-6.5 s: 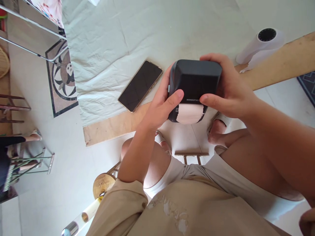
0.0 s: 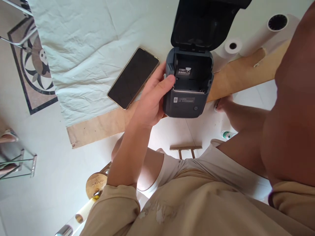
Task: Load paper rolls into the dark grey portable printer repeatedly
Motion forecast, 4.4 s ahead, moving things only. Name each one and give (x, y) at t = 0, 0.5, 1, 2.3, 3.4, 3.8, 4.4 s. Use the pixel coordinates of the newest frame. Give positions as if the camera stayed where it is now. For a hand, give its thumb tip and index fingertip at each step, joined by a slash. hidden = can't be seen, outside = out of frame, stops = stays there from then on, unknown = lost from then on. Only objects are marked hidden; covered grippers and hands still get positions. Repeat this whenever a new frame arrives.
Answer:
white paper roll with wide black core: (268, 34) (250, 44) hidden (190, 72) (191, 87) (194, 88) hidden
left hand: (174, 71)/(184, 60) (173, 72)/(181, 59) (175, 71)/(182, 65) (185, 86)/(179, 64) (190, 92)/(183, 62) (191, 102)/(179, 60) (186, 81)/(182, 66)

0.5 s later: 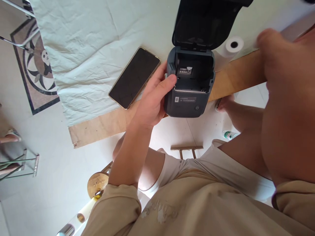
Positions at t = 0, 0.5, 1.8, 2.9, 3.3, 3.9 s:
white paper roll with wide black core: (254, 41) hidden (193, 70) (193, 85) (196, 86) hidden
left hand: (175, 71)/(182, 57) (176, 70)/(183, 64) (186, 85)/(180, 63) (192, 91)/(184, 61) (192, 101)/(180, 59) (187, 79)/(184, 65)

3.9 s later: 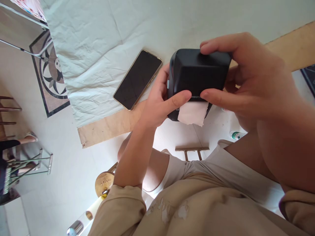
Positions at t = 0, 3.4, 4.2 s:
dark grey portable printer: (197, 82) (193, 74) (191, 69)
white paper roll with wide black core: hidden (299, 8) (288, 1)
left hand: (189, 79)/(185, 64) (170, 62)/(187, 67) (170, 64)/(187, 56)
right hand: (200, 93)/(194, 59) (258, 39)/outside unknown

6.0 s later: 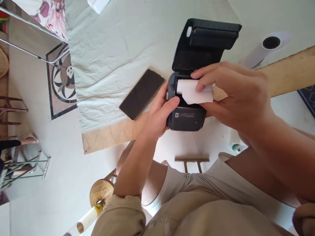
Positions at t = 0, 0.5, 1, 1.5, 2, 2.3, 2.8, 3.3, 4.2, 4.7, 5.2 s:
white paper roll with narrow core: (194, 90) (194, 95) (199, 82) (192, 101) (190, 103) hidden hidden hidden (190, 100) (193, 98) (262, 55)
left hand: (178, 93)/(180, 80) (181, 97)/(182, 80) (182, 97)/(183, 82) (177, 101)/(183, 83) (189, 115)/(177, 77) (188, 116)/(176, 76) (182, 102)/(182, 83) (183, 102)/(184, 81) (176, 90)/(184, 84) (180, 96)/(186, 80) (180, 94)/(186, 83)
right hand: (201, 93)/(200, 92) (199, 98)/(203, 97) (207, 93)/(216, 90) (197, 106)/(197, 108) (214, 87)/(230, 34) (194, 109)/(196, 93) (195, 111)/(193, 74) (194, 113)/(195, 73) (224, 75)/(241, 77) (192, 101)/(195, 90) (249, 51)/(235, 54)

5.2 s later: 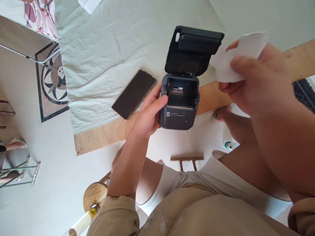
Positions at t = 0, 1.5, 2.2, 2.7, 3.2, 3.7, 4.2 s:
dark grey portable printer: (180, 95) (180, 96) (180, 96) (180, 97) (179, 97) (179, 97) (180, 102)
white paper roll with wide black core: hidden (257, 49) (270, 24) (193, 85) (182, 100) (180, 105) hidden
white paper roll with narrow core: (236, 59) (206, 78) stops
left hand: (168, 94)/(175, 84) (167, 93)/(177, 88) (167, 94)/(174, 84) (165, 94)/(174, 85) (163, 94)/(174, 86) (179, 111)/(173, 85) (171, 103)/(175, 86)
right hand: (226, 56)/(217, 57) (244, 53)/(261, 31) (265, 28)/outside (194, 91)/(191, 84) (184, 101)/(185, 107) (222, 70)/(230, 17) (186, 111)/(185, 91)

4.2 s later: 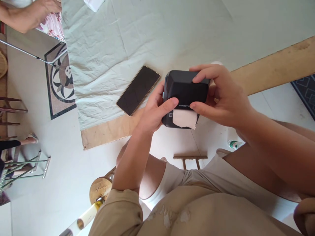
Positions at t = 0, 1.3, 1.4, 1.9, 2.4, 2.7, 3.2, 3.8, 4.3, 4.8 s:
dark grey portable printer: (185, 96) (177, 93) (178, 92) (181, 92) (179, 93) (181, 92) (181, 91) (179, 91) (176, 89) (179, 90)
white paper roll with wide black core: hidden hidden (179, 93) (183, 93) (277, 27) (268, 38) (251, 49) stops
white paper roll with narrow core: (212, 72) (212, 72) (212, 72) (212, 72) (212, 72) (212, 72) (210, 76) (232, 61) (180, 92) (180, 99)
left hand: (175, 96)/(179, 81) (156, 78)/(168, 93) (156, 75)/(171, 92) (169, 86)/(178, 86) (168, 87)/(177, 86) (168, 85)/(176, 86) (168, 85)/(179, 86) (167, 85)/(176, 86) (162, 87)/(170, 85) (175, 108)/(170, 80)
right hand: (190, 106)/(190, 85) (185, 102)/(188, 77) (197, 85)/(204, 72) (185, 96)/(186, 90) (286, 30)/(254, 21) (244, 53)/(255, 27) (200, 86)/(199, 66) (216, 80)/(216, 22) (192, 89)/(188, 96) (214, 66)/outside

